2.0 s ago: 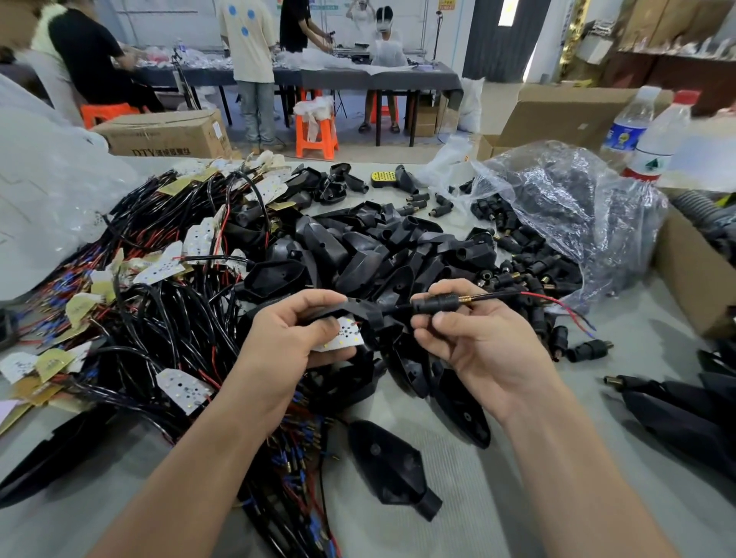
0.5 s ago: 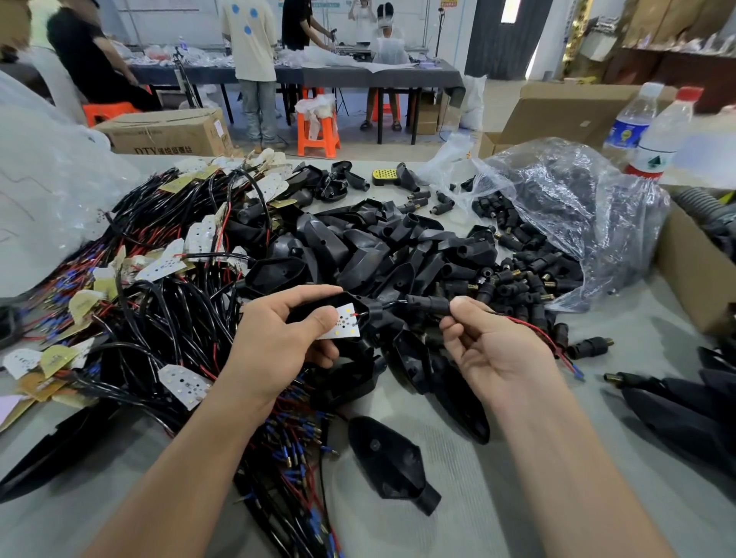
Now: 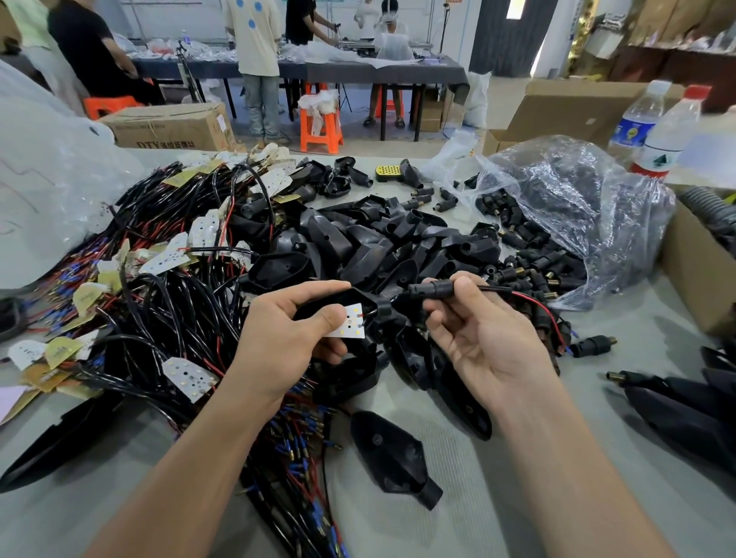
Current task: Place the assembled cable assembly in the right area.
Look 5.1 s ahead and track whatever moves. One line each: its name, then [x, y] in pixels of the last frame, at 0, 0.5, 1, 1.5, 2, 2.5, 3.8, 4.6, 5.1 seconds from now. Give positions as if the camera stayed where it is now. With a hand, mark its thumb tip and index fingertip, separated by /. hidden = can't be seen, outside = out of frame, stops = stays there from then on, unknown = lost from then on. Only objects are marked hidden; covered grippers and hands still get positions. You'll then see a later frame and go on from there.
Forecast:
black turn signal assembly with cable and connector: [377, 306] [370, 304] [365, 294] [344, 290] [396, 309] [373, 313] [366, 304] [368, 309] [376, 309]
left hand: [342, 309]/[349, 283] [331, 295]/[343, 280] [319, 286]/[332, 275] [291, 270]/[302, 283] [401, 315]/[396, 286] [367, 320]/[372, 300] [326, 288]/[331, 275] [334, 296]/[338, 281] [352, 326]/[359, 294]
right hand: [448, 281]/[445, 280] [439, 282]/[448, 291] [447, 282]/[439, 284] [482, 277]/[465, 283] [437, 277]/[424, 292] [503, 259]/[469, 273] [415, 304]/[406, 288] [397, 320]/[393, 295] [414, 308]/[406, 286]

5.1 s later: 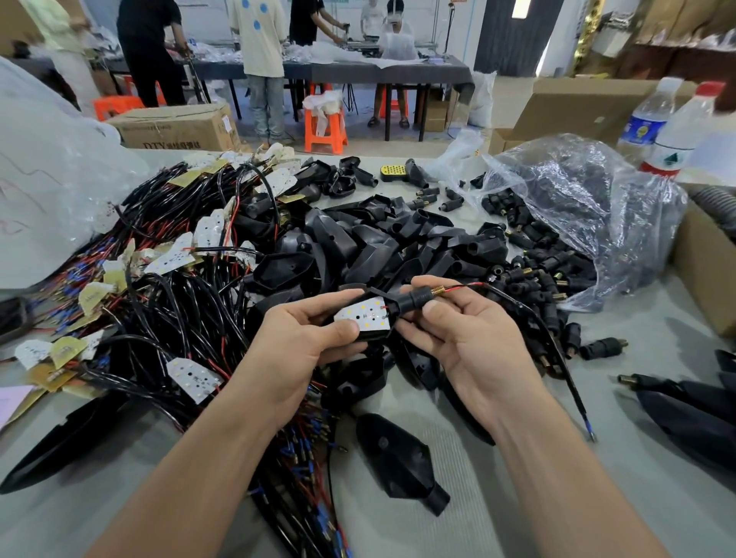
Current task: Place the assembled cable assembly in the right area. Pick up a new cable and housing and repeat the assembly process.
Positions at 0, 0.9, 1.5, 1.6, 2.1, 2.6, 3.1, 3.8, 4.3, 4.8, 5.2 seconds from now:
black turn signal assembly with cable and connector: [382, 309] [394, 303] [504, 246] [578, 257] [680, 357] [688, 357] stops
black and red cable with LED board: hidden hidden hidden hidden hidden hidden hidden hidden [363, 182] [470, 213] [539, 247]
left hand: [358, 328]/[366, 295] [364, 330]/[375, 301] [466, 244]/[465, 264] [545, 245]/[552, 261] [632, 400]/[664, 375] [419, 364]/[428, 331] [320, 306]/[319, 276] [224, 315]/[193, 263] [235, 322]/[242, 301] [291, 296]/[280, 268] [413, 315]/[427, 319]
right hand: [421, 309]/[413, 287] [437, 286]/[440, 297] [691, 196]/[665, 206] outside outside [462, 346]/[462, 337] [448, 313]/[443, 312] [232, 345]/[246, 346] [383, 202]/[373, 234] [448, 252]/[442, 268] [497, 263]/[490, 274]

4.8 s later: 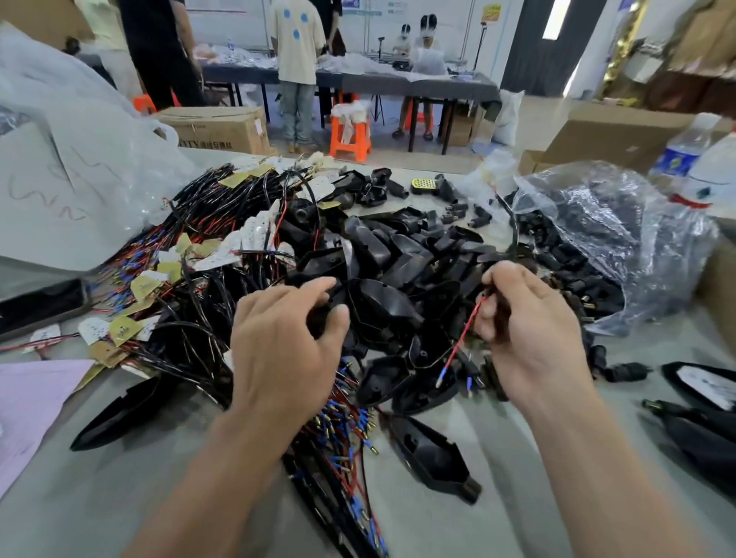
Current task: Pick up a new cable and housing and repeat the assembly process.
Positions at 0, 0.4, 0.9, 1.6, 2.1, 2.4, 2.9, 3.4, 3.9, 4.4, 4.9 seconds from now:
black and red cable with LED board: [513, 236] [577, 272] [522, 308] [558, 302] [607, 300] [615, 300] [583, 303] [567, 306] [481, 314] [415, 365] [377, 365]
black connector stem with brass thread: hidden hidden hidden [475, 368] [472, 345] [471, 332] [412, 312] [399, 317] hidden hidden hidden
left hand: [340, 299]/[331, 273] [451, 326]/[464, 331] [440, 328]/[456, 334] [419, 312]/[434, 316] [477, 376]/[495, 360] [478, 342]/[481, 331] [407, 328]/[415, 305] [391, 332]/[401, 287] [433, 306]/[452, 321] [347, 279]/[363, 269] [340, 294]/[354, 258]
right hand: [487, 270]/[483, 285] [534, 284]/[528, 294] [474, 313]/[466, 320] [536, 290]/[534, 297] [547, 289]/[549, 292] [538, 301]/[550, 296] [504, 311]/[508, 309] [482, 321]/[495, 313] [451, 405]/[440, 395] [505, 432]/[497, 447] [447, 348]/[439, 329]

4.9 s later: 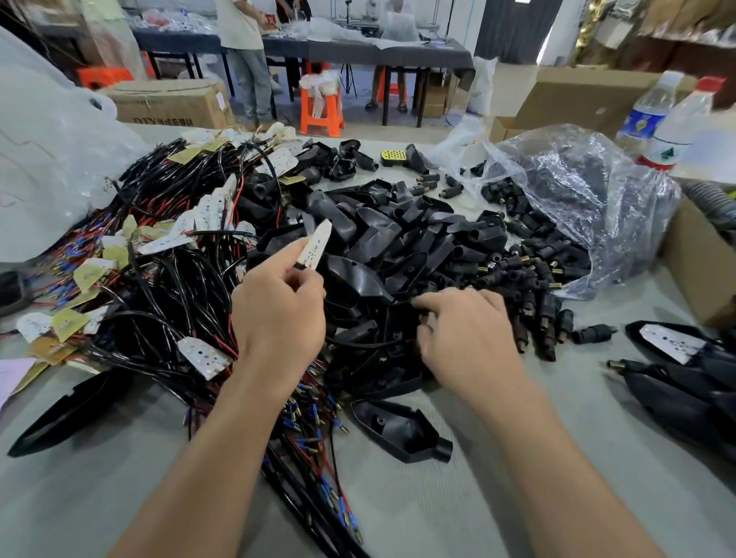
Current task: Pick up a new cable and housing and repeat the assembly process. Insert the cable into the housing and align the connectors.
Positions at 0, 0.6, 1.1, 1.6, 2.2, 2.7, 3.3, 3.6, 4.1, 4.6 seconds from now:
black and red cable with LED board: [345, 343] [342, 364] [366, 374] [383, 289] [459, 252] [388, 270] [381, 263] [344, 285] [333, 301] [469, 263]
black plastic lamp housing: hidden [416, 307] [421, 256] [383, 278] [354, 305] [359, 296] [362, 297] [293, 265] [266, 262] [363, 318]
left hand: [302, 271]/[314, 232] [337, 274]/[335, 255] [369, 284]/[374, 263] [372, 275]/[364, 270] [351, 292]/[347, 276] [361, 289]/[362, 265] [391, 276]/[403, 270] [316, 248]/[328, 243] [264, 233]/[277, 237] [354, 260]/[389, 317]
right hand: [417, 321]/[409, 302] [417, 314]/[427, 305] [452, 268]/[458, 279] [375, 303]/[379, 273] [457, 245]/[407, 284] [401, 279]/[396, 307] [390, 282]/[369, 271] [392, 318]/[366, 270] [396, 334]/[389, 337] [454, 254]/[438, 271]

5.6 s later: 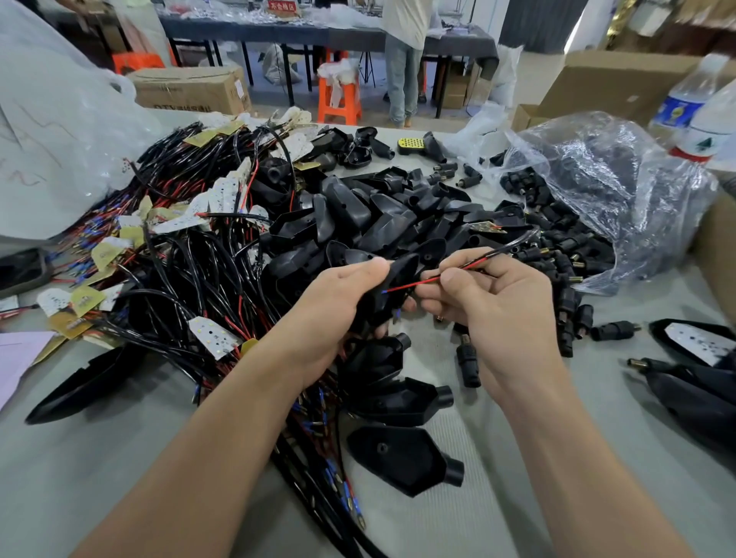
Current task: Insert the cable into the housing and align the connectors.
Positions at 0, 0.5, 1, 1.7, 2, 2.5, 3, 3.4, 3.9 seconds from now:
black and red cable with LED board: [489, 255] [490, 261] [464, 276] [490, 259] [467, 257] [449, 249] [487, 287] [469, 262] [446, 260]
black plastic lamp housing: [385, 290] [386, 285] [408, 283] [454, 268] [395, 278] [408, 242] [426, 290] [448, 275] [550, 261]
left hand: [383, 260]/[414, 286] [375, 252]/[400, 296] [406, 261]/[423, 295] [356, 258]/[375, 259] [312, 246]/[333, 249] [294, 246]/[307, 230] [372, 282]/[400, 268] [337, 266]/[362, 257] [307, 261]/[341, 251]
right hand: [446, 274]/[442, 269] [439, 283]/[435, 279] [402, 309]/[395, 310] [448, 285]/[458, 249] [461, 283]/[465, 255] [426, 280]/[422, 275] [404, 313]/[412, 261] [418, 301]/[430, 255] [553, 244]/[536, 245]

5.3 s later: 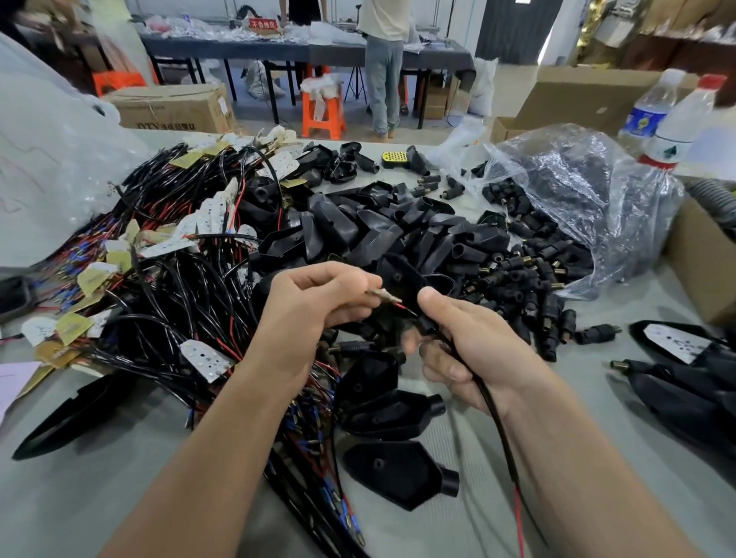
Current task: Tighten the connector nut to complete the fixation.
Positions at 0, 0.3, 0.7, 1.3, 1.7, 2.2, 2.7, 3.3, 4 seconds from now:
black and red cable with LED board: [477, 385] [470, 388] [475, 391] [462, 391] [477, 379] [447, 280] [425, 306] [373, 324] [352, 370]
black plastic lamp housing: [405, 285] [402, 311] [399, 297] [383, 291] [378, 298] [384, 308] [480, 418] [503, 449] [474, 414]
left hand: [370, 281]/[378, 286] [377, 297]/[380, 253] [379, 299]/[379, 283] [378, 291]/[359, 252] [370, 302]/[366, 278] [370, 305]/[363, 275] [397, 293]/[410, 324] [325, 267]/[334, 261] [338, 280]/[344, 272]
right hand: [418, 294]/[395, 316] [413, 299]/[387, 333] [419, 290]/[411, 347] [401, 321]/[385, 294] [418, 297]/[406, 279] [487, 262]/[476, 258] [435, 302]/[426, 292] [424, 379]/[404, 386] [448, 326]/[416, 304]

